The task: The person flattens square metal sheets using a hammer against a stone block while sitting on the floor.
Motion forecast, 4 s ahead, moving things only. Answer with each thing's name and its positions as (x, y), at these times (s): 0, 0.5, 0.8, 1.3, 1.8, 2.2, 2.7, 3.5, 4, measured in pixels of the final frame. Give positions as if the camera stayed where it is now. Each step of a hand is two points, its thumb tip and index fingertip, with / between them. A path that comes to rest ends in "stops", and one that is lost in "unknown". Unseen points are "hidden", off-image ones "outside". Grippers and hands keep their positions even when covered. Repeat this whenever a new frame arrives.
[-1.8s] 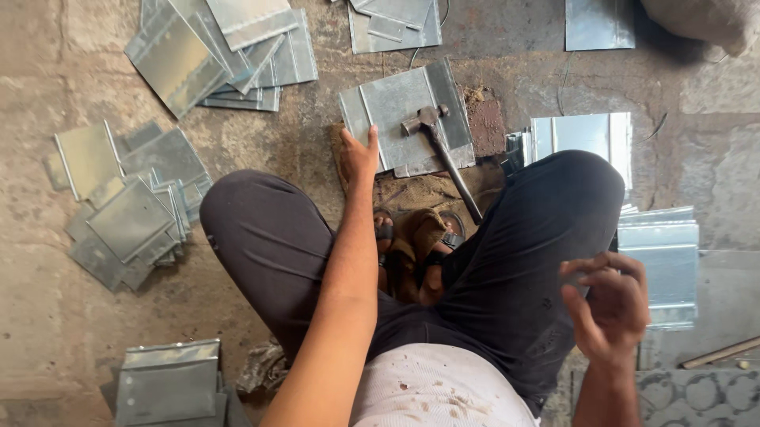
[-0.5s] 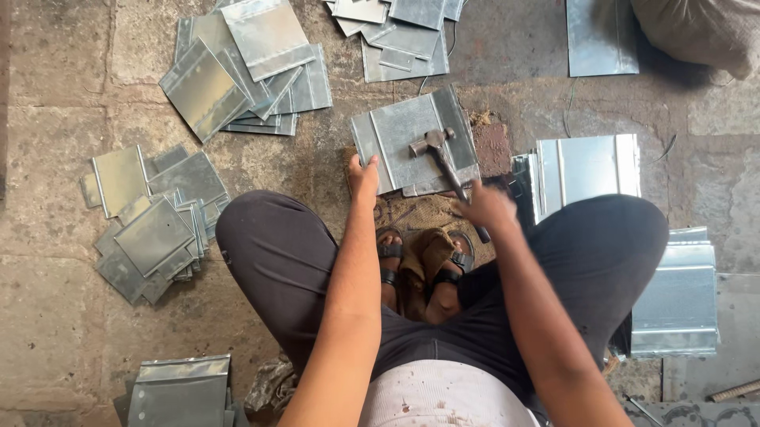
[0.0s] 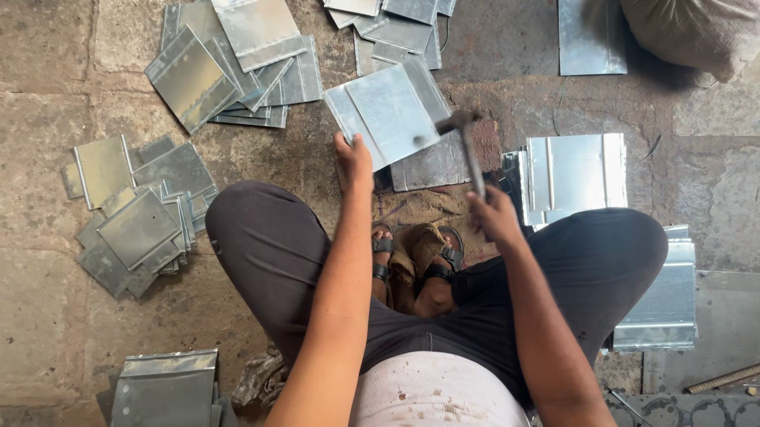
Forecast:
ball-peen hammer: (470, 154) (503, 153) (485, 154) (452, 151) (445, 158) (472, 141) (473, 142) (472, 135) (461, 156)
square ridged metal sheet: (387, 114) (409, 142) (409, 141) (378, 127) (381, 121) (385, 116) (385, 121) (383, 114) (390, 116)
left hand: (361, 139)/(344, 135) (421, 184)/(418, 202) (383, 132)/(352, 122) (356, 147)/(346, 153) (372, 144)/(342, 138) (372, 141)/(344, 136) (374, 144)/(351, 144) (379, 141)/(358, 144) (383, 143)/(366, 146)
right hand: (468, 196)/(469, 197) (491, 187)/(492, 185) (474, 192)/(477, 190) (450, 204)/(464, 195) (450, 188)/(446, 194) (478, 161)/(471, 171) (478, 166)/(470, 183) (471, 167)/(465, 184) (463, 181)/(461, 197)

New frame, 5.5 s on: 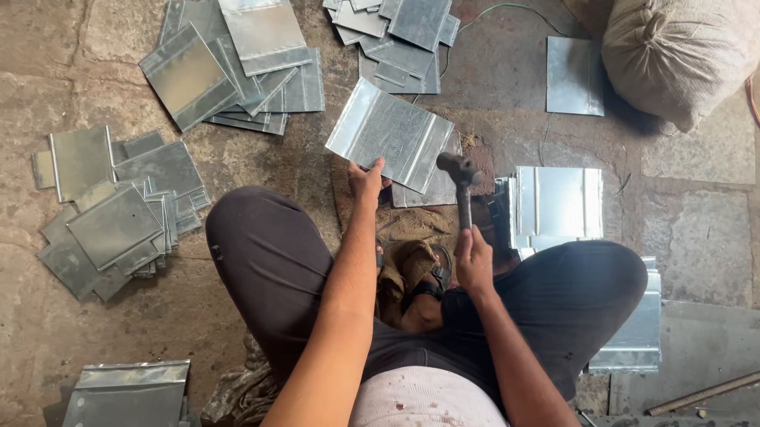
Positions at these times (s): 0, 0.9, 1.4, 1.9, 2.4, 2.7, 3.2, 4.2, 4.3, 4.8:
ball-peen hammer: (463, 202) (462, 180) (485, 181) (464, 207) (469, 196) (474, 187) (454, 210) (631, 179) (701, 263) (546, 164)
square ridged metal sheet: (389, 135) (393, 149) (397, 159) (401, 168) (401, 161) (404, 156) stops
left hand: (382, 160)/(365, 162) (385, 172)/(370, 175) (392, 184)/(369, 186) (407, 184)/(388, 155) (400, 181)/(361, 136) (402, 173)/(364, 133) (380, 160)/(346, 142) (375, 159)/(351, 144) stops
right hand: (463, 228)/(460, 243) (471, 197)/(469, 210) (483, 206)/(475, 222) (464, 225)/(457, 242) (468, 215)/(463, 235) (471, 224)/(459, 240) (459, 232)/(455, 249) (573, 240)/(545, 235) (616, 267)/(583, 237) (532, 221)/(512, 232)

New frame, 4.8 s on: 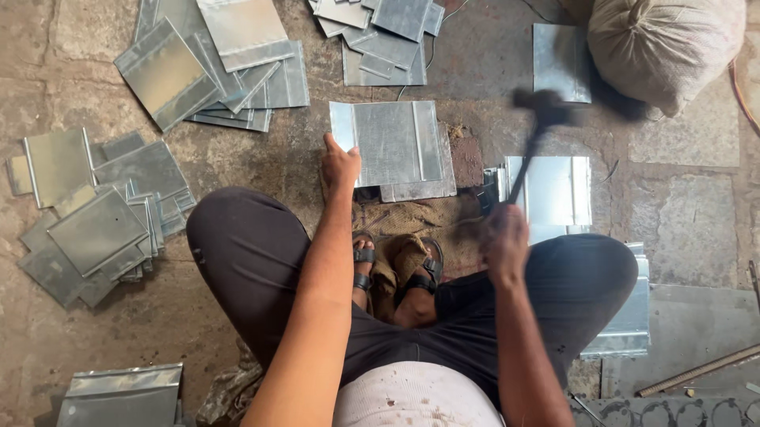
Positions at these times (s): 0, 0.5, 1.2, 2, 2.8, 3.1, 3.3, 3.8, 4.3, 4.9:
ball-peen hammer: (528, 154) (435, 193) (437, 189) (438, 170) (588, 108) (621, 228) (452, 170) (584, 200) (673, 146) (682, 126)
square ridged metal sheet: (386, 144) (386, 145) (386, 146) (390, 151) (390, 149) (391, 152) (391, 151) (392, 151) (399, 158) (398, 161)
left hand: (356, 153)/(331, 139) (357, 153)/(333, 140) (354, 154)/(333, 144) (356, 155)/(334, 146) (357, 158)/(336, 149) (357, 161)/(338, 151) (358, 158)/(338, 148) (357, 159)/(339, 150) (361, 166)/(344, 157) (361, 168)/(345, 160)
right hand: (516, 212)/(497, 224) (450, 220)/(447, 228) (453, 218)/(450, 232) (458, 203)/(454, 224) (555, 187)/(530, 197) (538, 215)/(520, 197) (464, 199)/(457, 214) (512, 204)/(510, 191) (587, 188)/(557, 168) (621, 181)/(579, 182)

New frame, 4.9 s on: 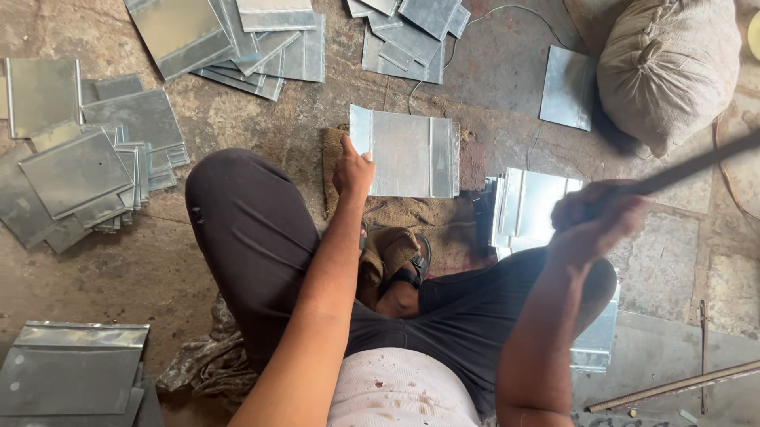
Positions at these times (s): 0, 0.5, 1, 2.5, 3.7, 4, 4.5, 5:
ball-peen hammer: (695, 166) (470, 155) (470, 161) (461, 147) (448, 168) (559, 129) (466, 162) (475, 188)
left hand: (364, 153)/(349, 143) (363, 157)/(346, 145) (364, 155)/(345, 140) (359, 153)/(342, 138) (359, 148)/(343, 134) (359, 146)/(348, 136) (361, 143)/(346, 132) (362, 138)/(347, 124)
right hand: (634, 205)/(590, 201) (475, 191)/(468, 208) (476, 196)/(463, 204) (469, 184)/(456, 204) (460, 200)/(450, 215) (532, 199)/(510, 209) (473, 204)/(462, 219) (464, 222)/(453, 231)

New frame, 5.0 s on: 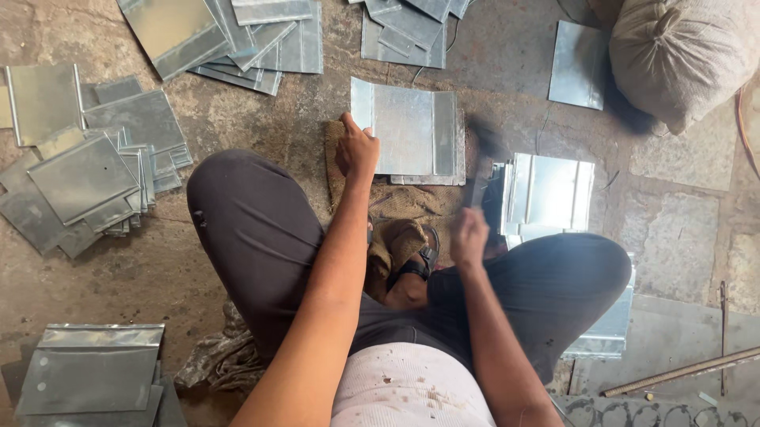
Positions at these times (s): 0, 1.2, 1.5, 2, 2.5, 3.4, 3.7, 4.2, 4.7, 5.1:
ball-peen hammer: (481, 176) (677, 288) (474, 161) (477, 185) (604, 216) (492, 206) (489, 208) (490, 200) (479, 195) (499, 186)
square ridged metal sheet: (403, 129) (399, 124) (393, 126) (395, 119) (392, 119) (484, 119) (422, 164) (430, 160) (412, 144) (412, 146)
left hand: (366, 129)/(350, 116) (360, 126)/(349, 121) (357, 125)/(344, 120) (356, 126)/(345, 122) (354, 123)/(342, 120) (400, 144)/(408, 140) (361, 157)/(364, 141) (443, 182)/(428, 147) (424, 143)/(413, 122) (421, 140)/(416, 114)
right hand: (470, 210)/(460, 220) (566, 252)/(539, 237) (477, 206)/(466, 224) (468, 221)/(457, 235) (527, 234)/(502, 229) (482, 219)/(477, 235) (495, 220)/(479, 238) (482, 220)/(474, 233) (467, 224)/(462, 229) (491, 211)/(477, 222)

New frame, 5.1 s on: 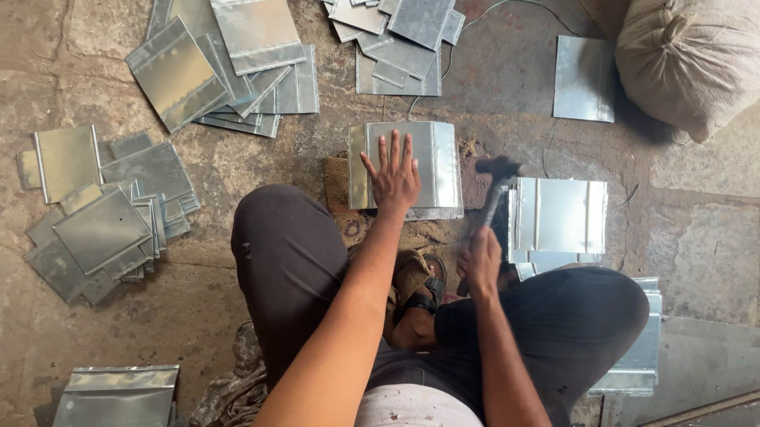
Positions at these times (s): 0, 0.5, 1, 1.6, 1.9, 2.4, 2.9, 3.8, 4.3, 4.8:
ball-peen hammer: (490, 202) (475, 230) (642, 378) (723, 378) (457, 210) (587, 271) (707, 275) (474, 206) (641, 278) (691, 235)
right hand: (484, 228)/(472, 239) (463, 265)/(459, 261) (541, 314)/(526, 281) (620, 342)/(605, 299) (466, 248)/(465, 259) (528, 265)/(503, 255) (629, 279)/(585, 256) (486, 246)/(476, 260) (544, 272)/(524, 260) (594, 271)/(561, 261)

